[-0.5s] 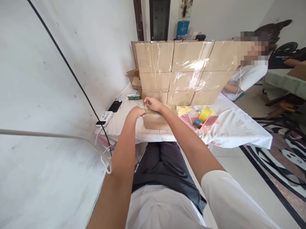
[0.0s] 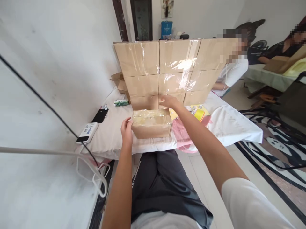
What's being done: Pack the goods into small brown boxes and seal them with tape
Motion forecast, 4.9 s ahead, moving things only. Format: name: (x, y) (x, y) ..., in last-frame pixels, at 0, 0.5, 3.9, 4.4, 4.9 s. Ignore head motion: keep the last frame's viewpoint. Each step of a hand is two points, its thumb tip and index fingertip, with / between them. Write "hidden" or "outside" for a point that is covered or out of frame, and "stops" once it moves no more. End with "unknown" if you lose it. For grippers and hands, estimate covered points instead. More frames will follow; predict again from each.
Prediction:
small taped brown box: (152, 123) (151, 121) (146, 122) (145, 122) (144, 122)
left hand: (131, 122)/(132, 120) (131, 126)/(133, 127) (132, 125)/(130, 121) unknown
right hand: (159, 105)/(161, 103) (173, 114)/(172, 112) (170, 122)/(171, 121) (171, 122)/(171, 120) (171, 125)/(169, 119)

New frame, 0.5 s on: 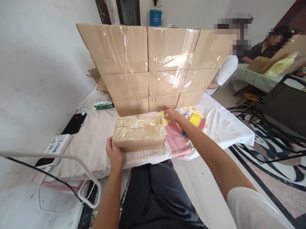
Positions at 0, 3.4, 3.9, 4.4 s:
small taped brown box: (140, 133) (134, 132) (133, 131) (131, 131)
left hand: (115, 139)/(117, 140) (116, 138)/(113, 131) unknown
right hand: (166, 117)/(164, 116) (163, 131)/(164, 130) (164, 132)/(164, 129) (164, 134)/(162, 127)

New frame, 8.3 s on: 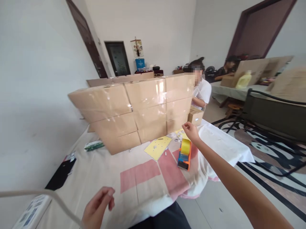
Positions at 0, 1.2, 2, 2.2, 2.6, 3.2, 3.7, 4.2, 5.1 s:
small brown box with notched flaps: hidden (71, 132) (55, 152) (31, 181) (109, 197) (132, 196) (137, 193) (132, 176) (129, 169)
green and white carton: (94, 146) (84, 150) (73, 178) (69, 191) outside (120, 164) (136, 180) (144, 172) (148, 171)
left hand: (107, 188)/(108, 195) (86, 156)/(76, 155) unknown
right hand: (182, 126)/(182, 128) (87, 139)/(87, 138) (60, 175)/(55, 166) (83, 187)/(63, 187) (165, 184)/(143, 179) (159, 192)/(150, 183) (157, 206)/(153, 195) (155, 197)/(151, 186) (153, 190)/(150, 178)

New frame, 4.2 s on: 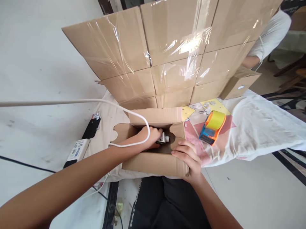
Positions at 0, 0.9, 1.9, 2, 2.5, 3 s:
small brown box with notched flaps: (153, 144) (154, 139) (155, 138) (156, 137) (158, 140) (158, 145)
left hand: (156, 144)/(158, 135) (168, 144)/(165, 134) (131, 141)/(125, 132) (132, 140)/(124, 130) (164, 149)/(165, 132) (163, 150)/(166, 132)
right hand: (175, 166)/(171, 154) (173, 158)/(170, 147) (189, 133)/(190, 115) (190, 125)/(190, 109) (190, 131)/(187, 117) (216, 132)/(216, 131)

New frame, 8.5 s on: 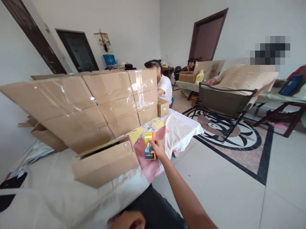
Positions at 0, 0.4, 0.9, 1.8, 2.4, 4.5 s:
left hand: (151, 196)/(152, 197) (149, 163)/(149, 154) (146, 156)/(149, 153) (145, 157)/(147, 153) (146, 160)/(144, 150) (148, 162)/(146, 165)

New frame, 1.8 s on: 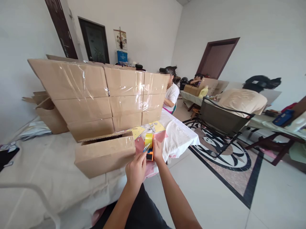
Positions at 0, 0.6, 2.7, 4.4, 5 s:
orange and blue tape dispenser with yellow roll: (149, 147) (149, 147) (151, 152) (164, 171) (161, 166)
left hand: (144, 156)/(146, 152) (145, 159)/(145, 149) (148, 160)/(144, 164) (161, 188)/(153, 195) (155, 192)/(151, 208)
right hand: (154, 138)/(152, 145) (154, 138)/(151, 145) (157, 142)/(151, 150) (164, 166)/(158, 169) (172, 159)/(160, 165)

